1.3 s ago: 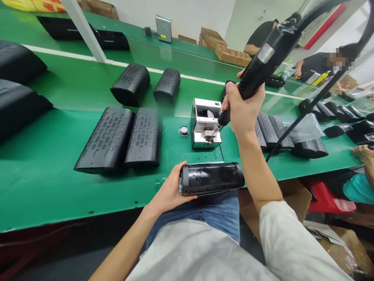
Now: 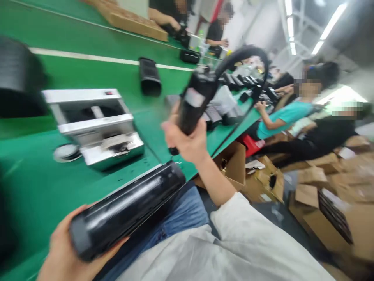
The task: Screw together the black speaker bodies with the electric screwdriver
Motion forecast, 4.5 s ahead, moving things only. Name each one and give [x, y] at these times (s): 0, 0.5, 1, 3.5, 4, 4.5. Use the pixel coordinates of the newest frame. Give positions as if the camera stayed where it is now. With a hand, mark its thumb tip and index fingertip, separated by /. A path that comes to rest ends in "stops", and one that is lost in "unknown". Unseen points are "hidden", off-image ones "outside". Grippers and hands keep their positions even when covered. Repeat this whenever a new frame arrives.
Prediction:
black electric screwdriver: [192, 105] [198, 84] [210, 39] hidden hidden hidden
black speaker body: hidden hidden hidden [145, 209] [139, 204] [147, 203]

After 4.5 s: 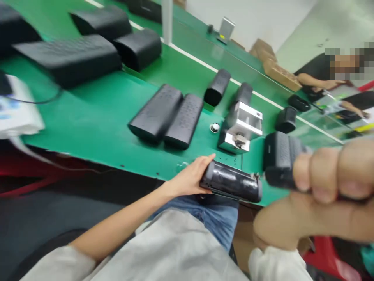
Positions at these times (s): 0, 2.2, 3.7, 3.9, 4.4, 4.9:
black electric screwdriver: [327, 176] hidden hidden outside [330, 208] outside
black speaker body: [231, 182] [233, 181] [232, 181] [232, 180] [220, 176] [229, 181]
left hand: [212, 193]/[216, 153] [213, 193]/[218, 157] [212, 190]/[215, 155] [212, 189]/[215, 154] [208, 184]/[212, 153] [207, 186]/[215, 156]

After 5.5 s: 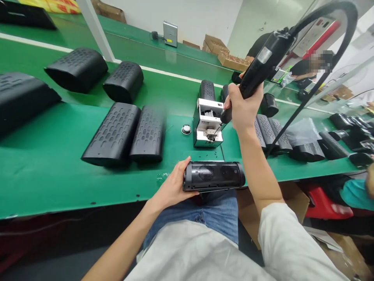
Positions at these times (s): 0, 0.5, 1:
black electric screwdriver: [258, 70] [336, 128] outside
right hand: [231, 84]/[237, 80] [307, 115]/[329, 104] [341, 164]/[373, 160]

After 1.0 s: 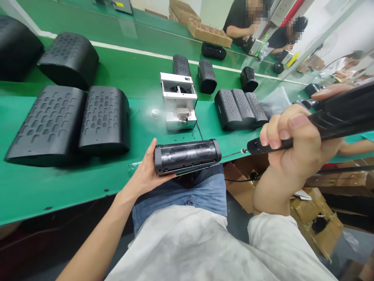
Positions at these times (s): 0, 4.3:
black electric screwdriver: [318, 125] [237, 143]
black speaker body: [181, 66] [184, 49]
left hand: [176, 174]/[156, 139] [187, 51]/[171, 60]
right hand: [289, 110]/[319, 99] [245, 133]/[237, 134]

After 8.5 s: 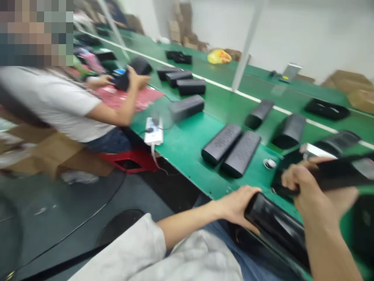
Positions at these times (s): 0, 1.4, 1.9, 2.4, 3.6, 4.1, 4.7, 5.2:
black electric screwdriver: [333, 173] outside outside [373, 184] outside outside outside outside
black speaker body: [279, 230] [285, 222] [285, 222] [280, 219] [288, 225] [286, 225] stops
left hand: [259, 245]/[265, 193] [258, 231]/[263, 187] [258, 232]/[263, 188] [258, 233]/[263, 188] [259, 230]/[264, 184] [259, 230]/[263, 184] [257, 230]/[262, 187] [256, 228]/[262, 188]
right hand: [289, 166]/[313, 164] outside [372, 158]/outside [316, 174]/[337, 178] outside outside outside unknown

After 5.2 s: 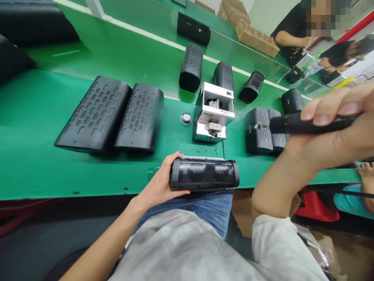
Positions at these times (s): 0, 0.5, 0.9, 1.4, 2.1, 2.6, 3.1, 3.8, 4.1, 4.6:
black electric screwdriver: [318, 112] [321, 91] [299, 67] [315, 112] [290, 134] [292, 133] [296, 129] outside [361, 164] [352, 165]
left hand: [189, 190]/[181, 153] [189, 190]/[179, 151] [190, 190]/[180, 151] [190, 189]/[183, 153] [190, 190]/[184, 155] [190, 188]/[183, 155] [190, 188]/[183, 153] [296, 215]/[267, 188] [267, 186]/[252, 181] [262, 185]/[250, 175]

